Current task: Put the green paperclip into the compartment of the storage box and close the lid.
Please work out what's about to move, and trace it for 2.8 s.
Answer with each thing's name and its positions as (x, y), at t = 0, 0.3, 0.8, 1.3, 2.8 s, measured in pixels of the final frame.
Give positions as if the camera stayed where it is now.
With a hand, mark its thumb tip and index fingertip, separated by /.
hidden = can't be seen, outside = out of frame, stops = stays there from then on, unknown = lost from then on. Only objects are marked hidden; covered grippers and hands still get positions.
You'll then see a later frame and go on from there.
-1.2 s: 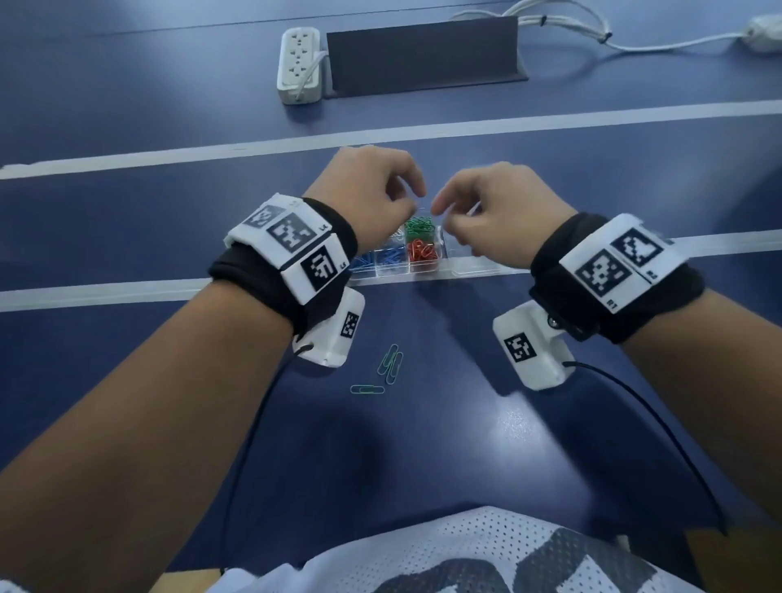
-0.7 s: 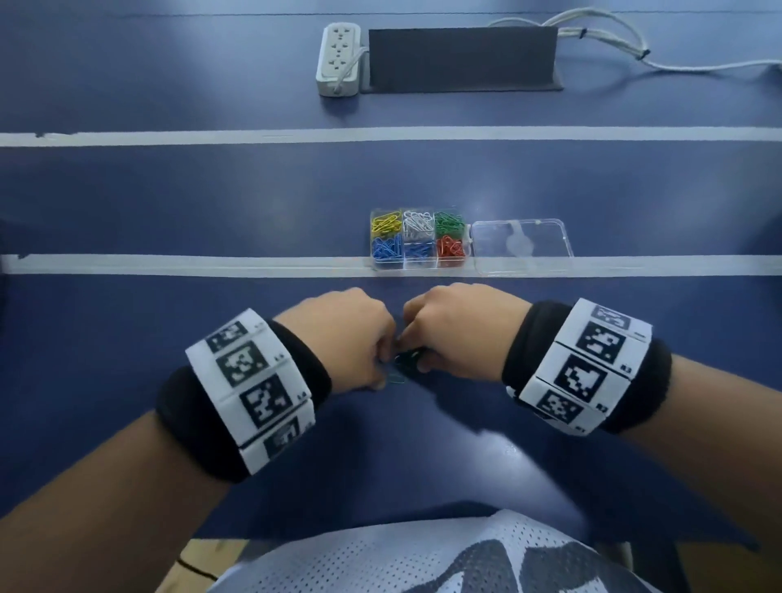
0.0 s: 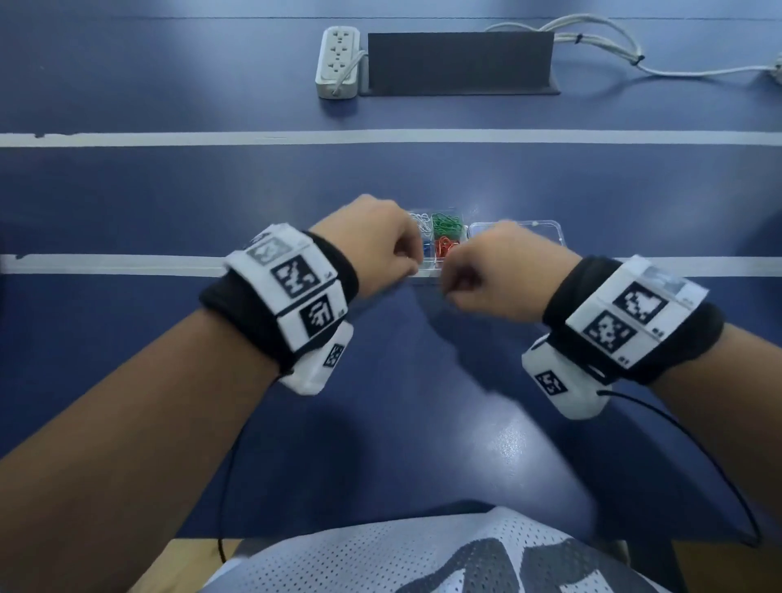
clear plastic storage box lid: (518, 235) (518, 237) (517, 241) (516, 243) (407, 233)
left hand: (414, 260)/(421, 263) (437, 212)/(453, 215) (410, 229)/(399, 188) (359, 294)/(356, 217) (382, 268)/(372, 204)
right hand: (452, 291)/(440, 295) (484, 221)/(466, 224) (448, 213)/(442, 204) (522, 291)/(496, 219) (416, 263)/(394, 211)

